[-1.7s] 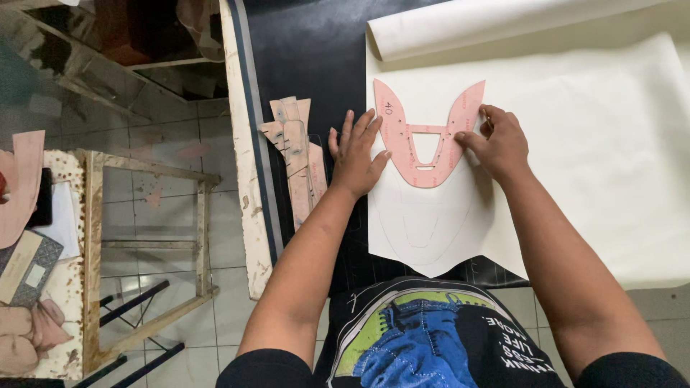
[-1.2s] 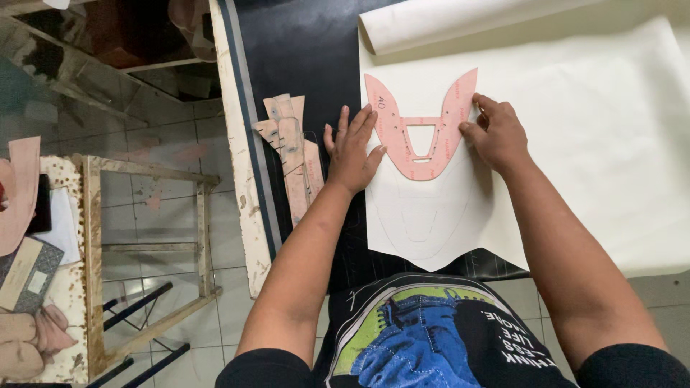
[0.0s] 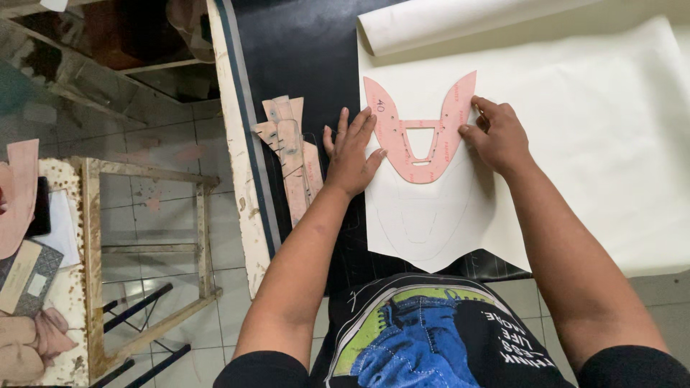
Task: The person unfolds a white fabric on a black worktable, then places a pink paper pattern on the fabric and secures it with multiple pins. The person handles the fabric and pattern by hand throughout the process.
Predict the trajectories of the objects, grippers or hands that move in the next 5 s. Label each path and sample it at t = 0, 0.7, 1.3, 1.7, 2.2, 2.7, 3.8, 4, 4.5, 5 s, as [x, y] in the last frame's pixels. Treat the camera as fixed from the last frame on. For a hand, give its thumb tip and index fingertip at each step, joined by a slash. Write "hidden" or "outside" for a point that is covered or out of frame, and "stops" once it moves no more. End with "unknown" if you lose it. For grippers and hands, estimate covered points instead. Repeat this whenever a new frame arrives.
left hand: [384, 153]/[373, 117] [384, 153]/[373, 118] [385, 155]/[374, 120] [385, 156]/[375, 122] [393, 162]/[375, 121] [393, 163]/[375, 121] [418, 168]/[402, 146] [419, 176]/[416, 165] [405, 177]/[400, 151] [404, 168]/[398, 144]
right hand: [463, 129]/[475, 99] [463, 129]/[475, 99] [462, 130]/[474, 101] [463, 130]/[475, 101] [463, 130]/[475, 102] [463, 130]/[474, 101] [392, 122]/[391, 121] [389, 139]/[388, 140] [379, 119]/[378, 121] [373, 104]/[373, 104]

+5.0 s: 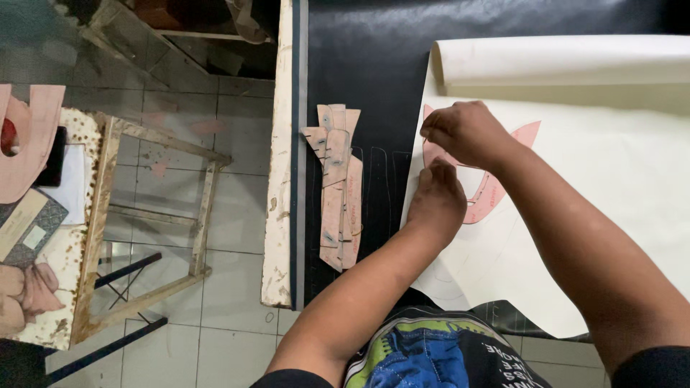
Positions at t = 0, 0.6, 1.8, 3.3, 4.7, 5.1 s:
thin marking pen: hidden hidden [458, 162] [497, 165] [464, 157] [501, 160]
left hand: [442, 202]/[441, 176] [448, 168]/[444, 151] [445, 183]/[441, 153] [443, 188]/[439, 146] [444, 194]/[441, 143] [444, 178]/[476, 157]
right hand: [428, 133]/[427, 132] [426, 105]/[430, 104] [461, 156]/[459, 154] [501, 160]/[500, 159] [473, 158]/[471, 154] [510, 153]/[509, 154]

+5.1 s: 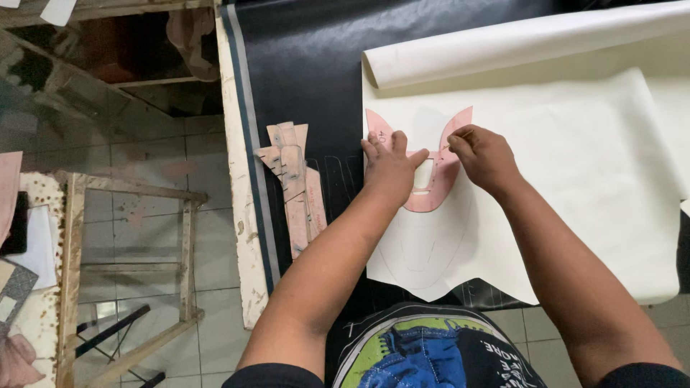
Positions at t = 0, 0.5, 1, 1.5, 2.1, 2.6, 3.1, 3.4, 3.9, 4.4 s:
thin marking pen: [446, 147] [444, 140] [455, 116] [471, 109] [469, 131] [466, 156] [458, 180] [457, 180] [439, 208] [419, 210]
left hand: [400, 172]/[425, 148] [406, 184]/[432, 155] [416, 178]/[444, 144] [416, 180]/[450, 138] [410, 187]/[449, 138] [420, 174]/[447, 145] [411, 172]/[442, 151] [405, 172]/[438, 153] [397, 181]/[401, 149] [394, 180]/[398, 152]
right hand: [451, 138]/[453, 140] [449, 134]/[449, 135] [460, 112]/[460, 112] [476, 102]/[477, 103] [477, 120]/[476, 123] [471, 155]/[469, 156] [460, 181]/[460, 180] [458, 182]/[458, 180] [441, 210]/[442, 206] [422, 212]/[423, 208]

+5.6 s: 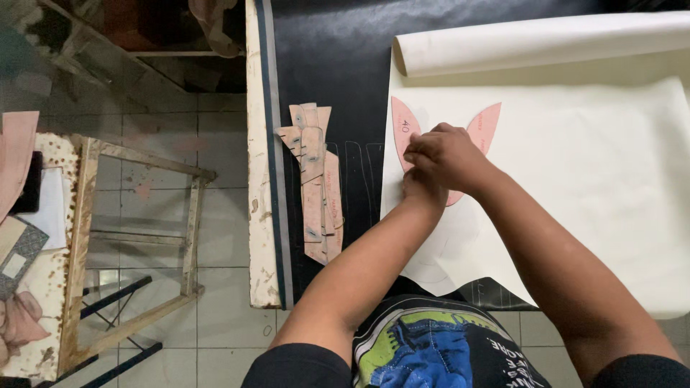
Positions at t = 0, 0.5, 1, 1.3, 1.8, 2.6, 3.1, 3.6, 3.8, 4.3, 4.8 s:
thin marking pen: hidden [396, 108] [436, 159] [430, 158] [427, 161] [431, 171] [430, 176] [434, 186] [434, 186] [447, 185] [456, 174]
left hand: [434, 179]/[433, 153] [426, 172]/[420, 144] [421, 177]/[417, 145] [421, 177]/[416, 145] [419, 178]/[416, 143] [425, 193]/[415, 142] stops
right hand: [413, 157]/[410, 155] [404, 108]/[404, 105] [446, 157]/[443, 154] [439, 159]/[438, 154] [434, 167]/[431, 161] [438, 172]/[439, 167] [437, 178]/[435, 173] [444, 184]/[443, 180] [445, 190]/[444, 185] [453, 187]/[454, 185] [462, 172]/[461, 170]

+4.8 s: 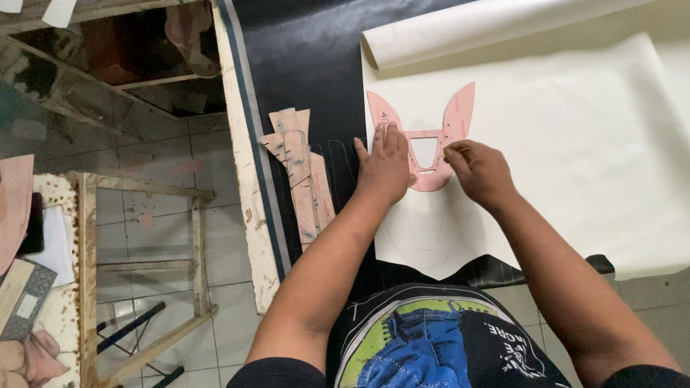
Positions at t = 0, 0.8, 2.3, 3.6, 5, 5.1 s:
thin marking pen: [442, 157] [441, 153] [457, 124] [449, 137] [400, 127] [401, 127]
left hand: [414, 179]/[399, 132] [416, 179]/[407, 133] [415, 180]/[400, 135] [415, 180]/[396, 143] stops
right hand: [446, 154]/[447, 152] [446, 150]/[447, 150] [466, 123]/[464, 123] [457, 134]/[457, 134] [403, 121]/[405, 121] [406, 121]/[408, 122]

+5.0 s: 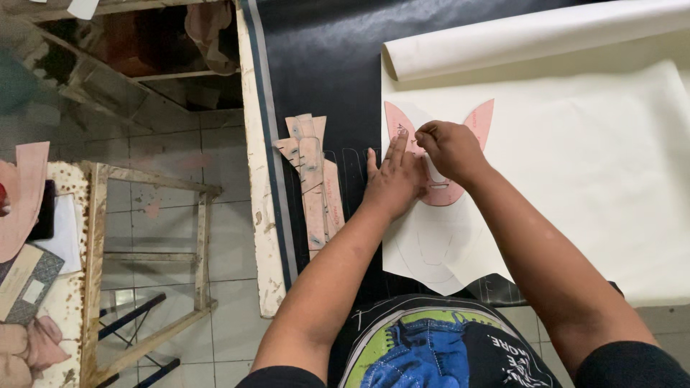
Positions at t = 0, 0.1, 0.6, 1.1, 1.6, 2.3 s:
pink U-shaped paper pattern with cutout, marked 40: [438, 149] [438, 149] [438, 149] [438, 149] [397, 159] [445, 223]
thin marking pen: [415, 139] [416, 139] [415, 152] [455, 155] [516, 220] [503, 203]
left hand: [425, 191]/[413, 156] [425, 191]/[413, 158] [422, 184]/[411, 156] [422, 190]/[420, 152] [408, 215]/[396, 172] [420, 232]/[403, 220]
right hand: [419, 134]/[420, 134] [422, 134]/[423, 134] [420, 150]/[421, 148] [466, 151]/[459, 153] [508, 229]/[498, 219] [505, 221]/[486, 206]

